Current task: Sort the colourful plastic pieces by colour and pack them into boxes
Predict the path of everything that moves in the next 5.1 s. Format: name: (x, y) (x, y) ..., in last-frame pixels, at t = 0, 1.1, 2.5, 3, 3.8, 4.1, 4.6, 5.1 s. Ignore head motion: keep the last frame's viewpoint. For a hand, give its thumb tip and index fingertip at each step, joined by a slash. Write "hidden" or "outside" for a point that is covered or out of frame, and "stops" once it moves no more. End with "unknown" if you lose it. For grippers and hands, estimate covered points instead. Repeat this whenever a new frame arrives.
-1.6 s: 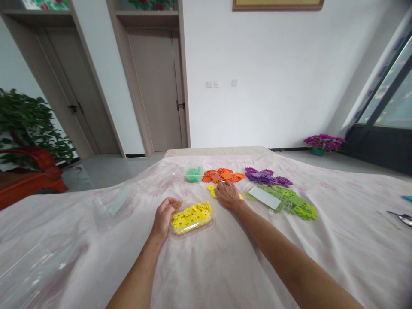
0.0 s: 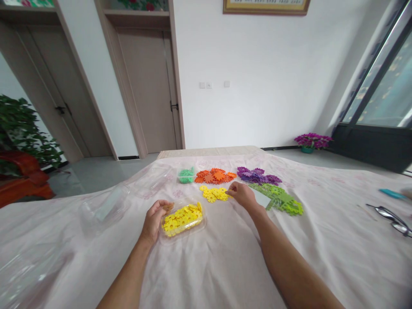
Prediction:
yellow flower piece: hidden hidden hidden hidden (223, 191) (221, 188) (207, 194) hidden
right hand: (228, 193)/(231, 193) (197, 199)/(196, 193) (217, 187)/(214, 182) (213, 192)/(210, 186) (229, 194)/(226, 193) (227, 189)/(225, 189) (205, 194)/(201, 192) (213, 198)/(213, 191)

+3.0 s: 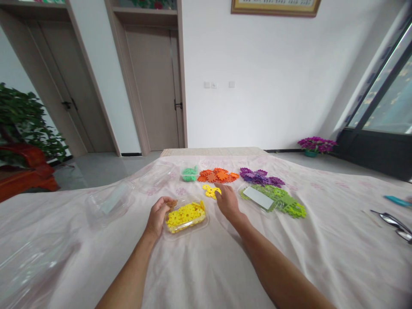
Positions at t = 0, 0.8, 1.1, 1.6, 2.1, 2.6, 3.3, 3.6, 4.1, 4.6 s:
yellow flower piece: hidden (226, 190) (224, 187) (210, 193) hidden hidden hidden hidden hidden hidden
right hand: (216, 191)/(214, 185) (232, 194)/(229, 192) (230, 189)/(228, 188) (209, 192)/(205, 191) (216, 197)/(216, 190) (225, 193)/(223, 191) (215, 194)/(211, 187) (211, 197)/(208, 188) (208, 195)/(209, 194) (211, 193)/(210, 189)

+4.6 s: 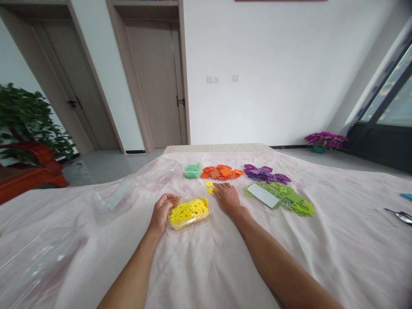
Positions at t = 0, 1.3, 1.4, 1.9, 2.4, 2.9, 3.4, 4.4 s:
small bunch of yellow flower pieces: (210, 187) (210, 187) (210, 187) (211, 188) (219, 195) (220, 195) (218, 194) hidden
right hand: (215, 190)/(214, 186) (213, 192)/(211, 182) (209, 193)/(208, 183) (211, 199)/(210, 190) (221, 202)/(223, 197) (224, 193)/(224, 191) (220, 200)/(221, 195) (214, 195)/(212, 190)

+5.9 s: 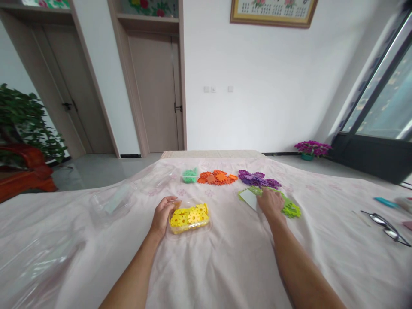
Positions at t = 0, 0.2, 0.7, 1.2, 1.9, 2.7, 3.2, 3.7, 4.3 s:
clear box of yellow pieces: (190, 219) (191, 219) (183, 222) (190, 220) (189, 221) (192, 218) (194, 218) (193, 219) (194, 209)
clear lid with white and brown label: (251, 199) (247, 195) (193, 208) (189, 210) (188, 211) (193, 209) (194, 209) (193, 210) (194, 201)
left hand: (176, 204)/(175, 199) (175, 202)/(175, 198) (168, 200)/(172, 193) (175, 204)/(174, 195) (172, 204)/(171, 199) (178, 206)/(178, 205) (178, 213)/(177, 207) (177, 214)/(177, 207) (174, 205)/(174, 198)
right hand: (260, 196)/(263, 191) (255, 188)/(254, 184) (193, 221)/(191, 222) (209, 204)/(204, 199) (209, 204)/(207, 200) (212, 197)/(211, 203) (211, 200)/(210, 203) (209, 199)/(213, 204) (209, 200)/(208, 208)

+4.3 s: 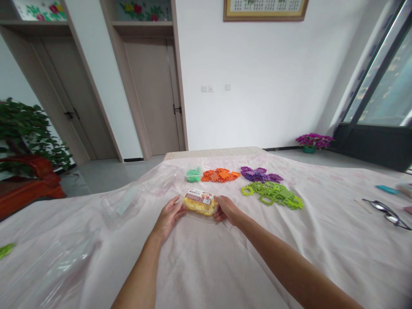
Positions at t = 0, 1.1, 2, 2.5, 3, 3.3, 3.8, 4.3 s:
clear box of yellow pieces: (200, 206) hidden (195, 169) stops
clear lid with white and brown label: (200, 198) hidden (195, 161) stops
clear plastic box: (164, 185) (164, 185) (164, 185) (169, 182) (190, 202) (204, 213) (201, 206) (193, 207)
clear lid with red label: hidden hidden (166, 179) (170, 178) (190, 197) (205, 204) (217, 180) (218, 187)
left hand: (181, 203)/(181, 197) (188, 206)/(187, 201) (170, 202)/(171, 192) (164, 193)/(167, 192) (178, 215)/(185, 213) (183, 219)/(190, 224) (180, 218)/(189, 219) (176, 215)/(184, 214)

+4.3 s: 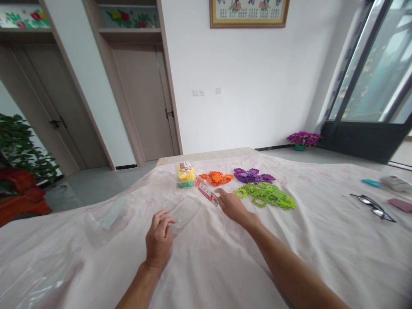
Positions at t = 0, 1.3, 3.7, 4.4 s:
clear plastic box: (181, 215) (181, 213) (184, 214) (189, 221)
clear lid with red label: (208, 192) hidden (245, 187) (245, 187)
left hand: (165, 226)/(173, 223) (159, 223)/(162, 217) (167, 207)/(172, 204) (170, 206)/(176, 206)

